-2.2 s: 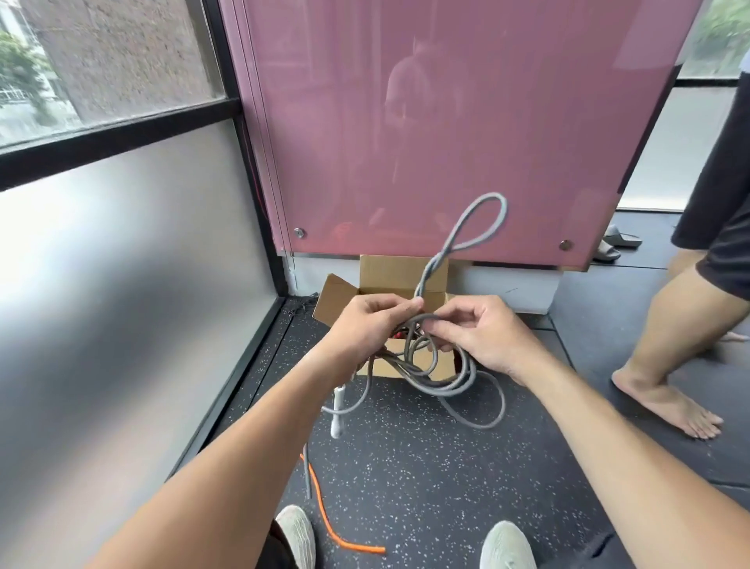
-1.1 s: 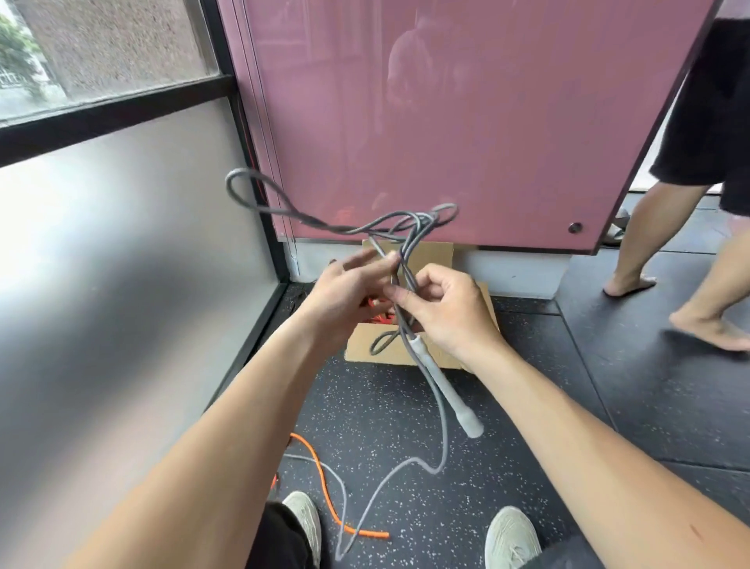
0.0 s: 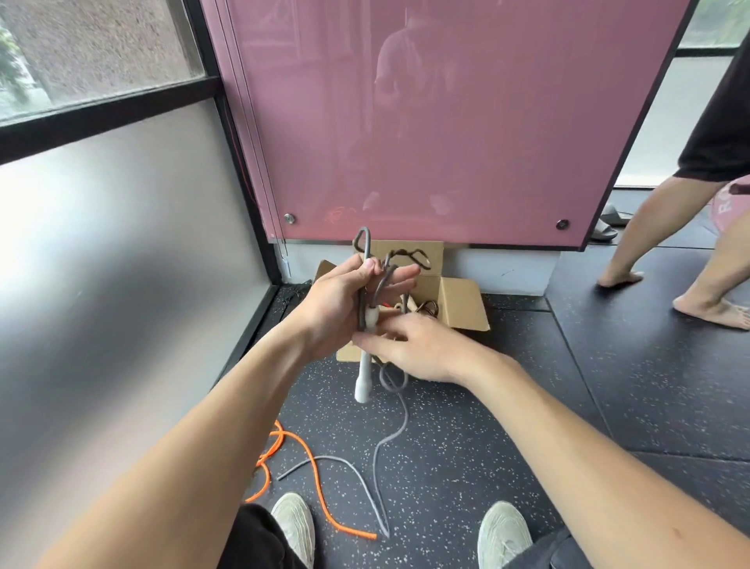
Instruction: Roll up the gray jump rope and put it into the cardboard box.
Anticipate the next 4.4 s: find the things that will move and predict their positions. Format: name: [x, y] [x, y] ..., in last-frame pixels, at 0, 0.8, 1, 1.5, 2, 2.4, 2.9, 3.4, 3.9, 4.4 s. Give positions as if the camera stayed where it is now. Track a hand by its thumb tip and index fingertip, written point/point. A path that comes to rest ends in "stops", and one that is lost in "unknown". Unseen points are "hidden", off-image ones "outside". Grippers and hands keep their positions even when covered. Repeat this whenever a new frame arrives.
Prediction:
gray jump rope: [373, 305] [389, 350] [385, 345] [361, 303] [371, 302] [350, 303] [377, 299] [369, 313] [361, 325] [383, 326]
left hand: [375, 264]/[378, 274] [398, 319]/[397, 294] [405, 292]/[398, 311] [318, 241]/[325, 261] [317, 234]/[324, 256] [305, 223]/[311, 248] [399, 271]/[397, 281] [376, 262]/[380, 279] [375, 280]/[377, 287] [385, 293]/[386, 309]
right hand: [354, 336]/[365, 353] [410, 280]/[402, 276] [450, 239]/[443, 233] [546, 267]/[541, 257] [431, 252]/[426, 274] [369, 297]/[384, 282] [437, 246]/[432, 245] [382, 275]/[402, 279] [525, 213]/[498, 229] [515, 233]/[511, 247]

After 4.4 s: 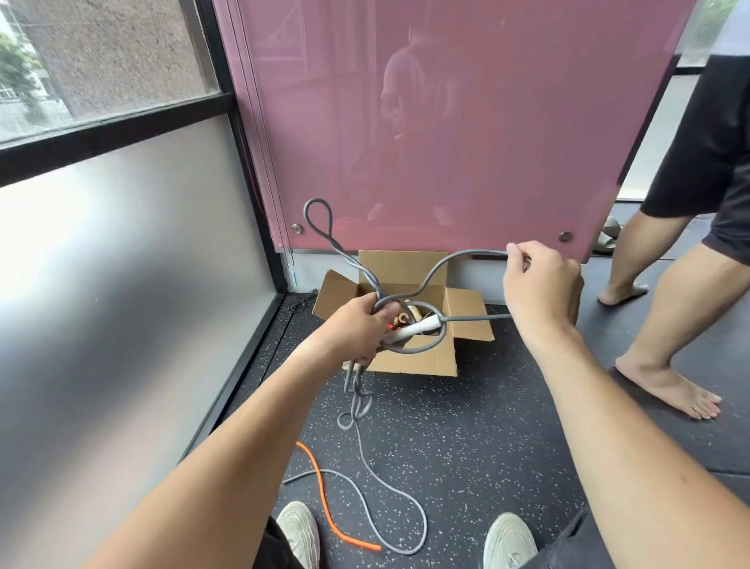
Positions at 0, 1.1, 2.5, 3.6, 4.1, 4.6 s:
gray jump rope: [393, 334] [331, 357] [346, 338] [397, 305] [384, 317] [440, 344]
left hand: [395, 302]/[396, 318] [333, 264]/[323, 302] [336, 247]/[345, 252] [350, 219]/[371, 239] [383, 271]/[373, 308] [454, 303]/[424, 361]
right hand: [520, 245]/[516, 259] [532, 232]/[520, 280] [348, 331]/[377, 354] [389, 306]/[393, 348] [402, 307]/[412, 316] [471, 275]/[484, 286]

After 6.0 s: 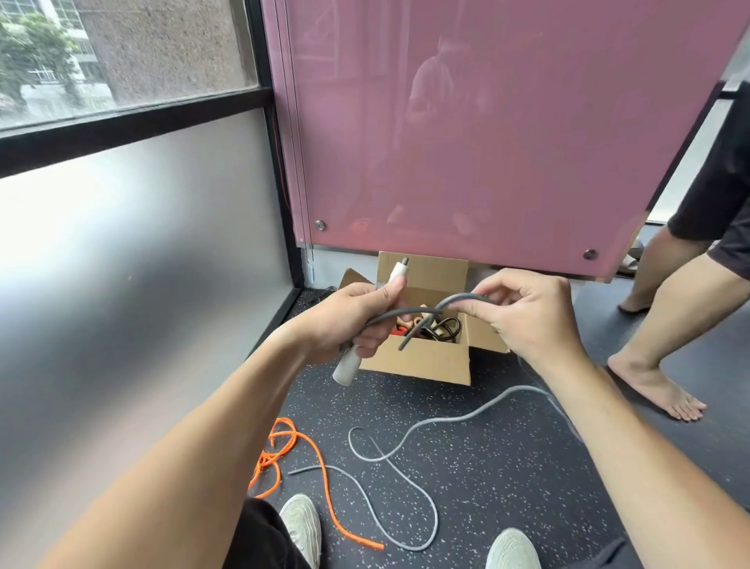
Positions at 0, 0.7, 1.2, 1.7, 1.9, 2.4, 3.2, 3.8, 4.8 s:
gray jump rope: [422, 312] [390, 296] [417, 305] [336, 276] [273, 294] [409, 324] [341, 288] [371, 278] [391, 325]
left hand: [412, 283]/[404, 323] [400, 298]/[392, 309] [417, 309]/[387, 325] [262, 218]/[272, 238] [227, 239]/[240, 254] [434, 272]/[431, 335] [304, 215]/[322, 223] [396, 281]/[388, 311] [405, 204]/[384, 260]
right hand: [450, 301]/[470, 297] [526, 244]/[517, 292] [583, 274]/[565, 307] [414, 347]/[420, 378] [365, 354]/[385, 380] [444, 272]/[486, 294] [420, 302]/[412, 302] [478, 254]/[477, 293] [497, 298]/[484, 326]

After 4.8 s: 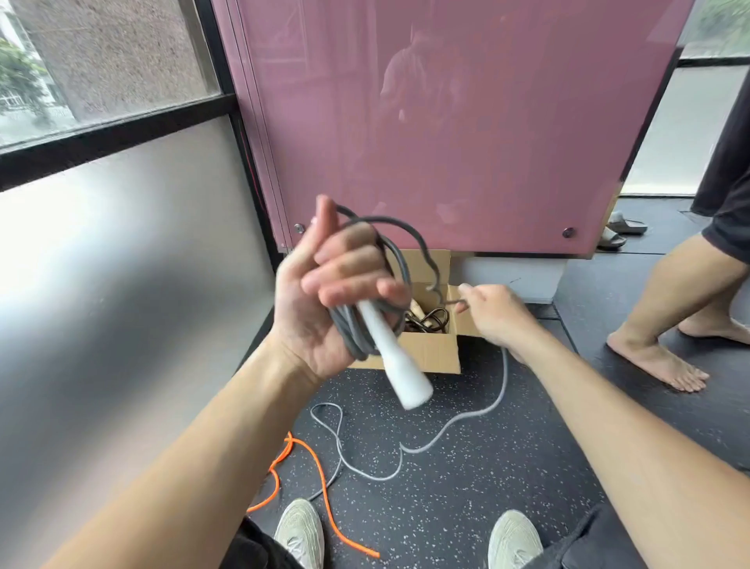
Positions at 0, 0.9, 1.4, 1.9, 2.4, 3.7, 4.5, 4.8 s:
gray jump rope: [357, 323] [381, 308] [306, 265] [375, 320] [358, 305] [261, 259] [389, 326] [272, 259]
left hand: [343, 199]/[328, 259] [428, 314]/[387, 353] [225, 200]/[272, 231] [431, 330]/[387, 366] [316, 192]/[343, 246] [321, 236]/[325, 287] [402, 232]/[394, 282] [331, 220]/[334, 269]
right hand: [467, 285]/[458, 314] [435, 242]/[440, 248] [346, 329]/[367, 347] [438, 288]/[454, 295] [379, 356]/[390, 361] [385, 350]/[395, 353] [405, 349]/[415, 352] [338, 416]/[340, 399]

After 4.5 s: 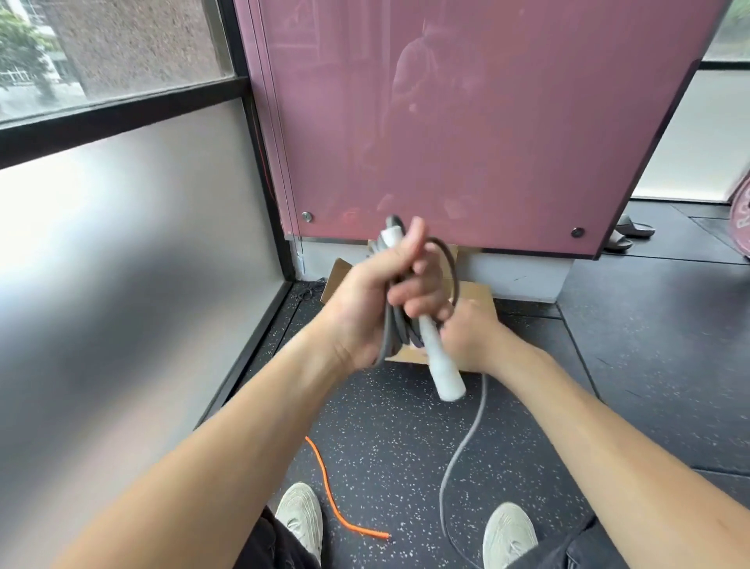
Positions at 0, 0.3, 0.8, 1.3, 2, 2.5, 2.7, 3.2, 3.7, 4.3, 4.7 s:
gray jump rope: [404, 314] [290, 243] [411, 343] [390, 325] [412, 346] [424, 287] [439, 291] [413, 270] [366, 257] [416, 281] [422, 290]
left hand: [427, 219]/[417, 269] [351, 206]/[350, 256] [444, 416]/[417, 411] [409, 350]/[383, 339] [461, 356]/[446, 382] [442, 306]/[432, 298] [451, 277]/[434, 262] [396, 248]/[402, 246] [341, 241]/[346, 249] [398, 260]/[400, 262] [408, 265]/[413, 253]
right hand: [416, 339]/[426, 343] [349, 401]/[351, 385] [448, 298]/[436, 285] [425, 362]/[380, 296] [433, 351]/[416, 324] [454, 320]/[433, 305] [459, 314]/[459, 298] [448, 276]/[447, 302] [443, 296]/[426, 289] [446, 279]/[438, 280] [446, 273]/[438, 291]

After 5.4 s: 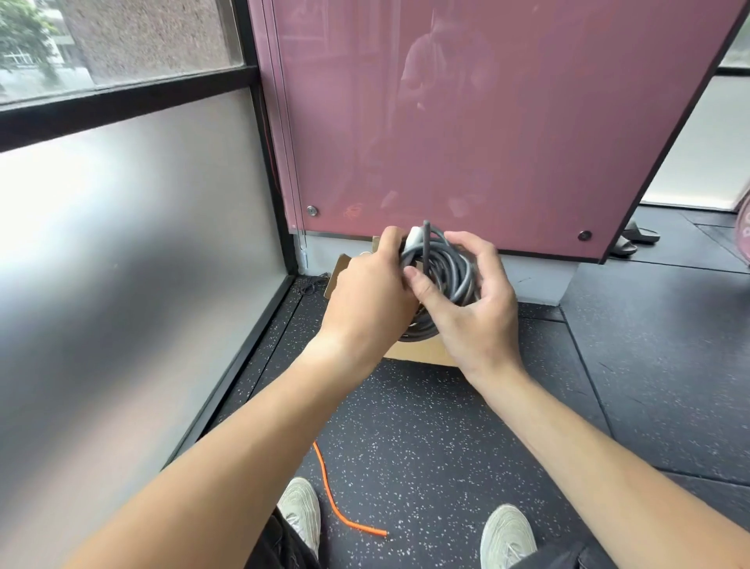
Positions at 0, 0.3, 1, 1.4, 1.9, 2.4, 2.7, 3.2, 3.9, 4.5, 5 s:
gray jump rope: [439, 276] [444, 274] [434, 265] [437, 276] [413, 270] [412, 264] [421, 265] [423, 250] [438, 268] [444, 297] [413, 295]
left hand: [404, 265]/[409, 245] [422, 254]/[416, 240] [417, 239]/[419, 232] [416, 253]/[416, 252] [393, 247]/[395, 250] [398, 244]/[399, 248] [402, 241]/[401, 248] [403, 240]/[400, 244] [423, 251]/[420, 250] [435, 249]/[435, 273] [413, 263]/[408, 275]
right hand: [414, 270]/[444, 238] [441, 250]/[440, 236] [449, 283]/[441, 283] [448, 264]/[441, 281] [445, 257]/[435, 248] [446, 250]/[427, 249] [446, 263]/[416, 250] [418, 247]/[425, 229] [573, 206]/[531, 241] [466, 257]/[457, 270] [421, 278]/[424, 288]

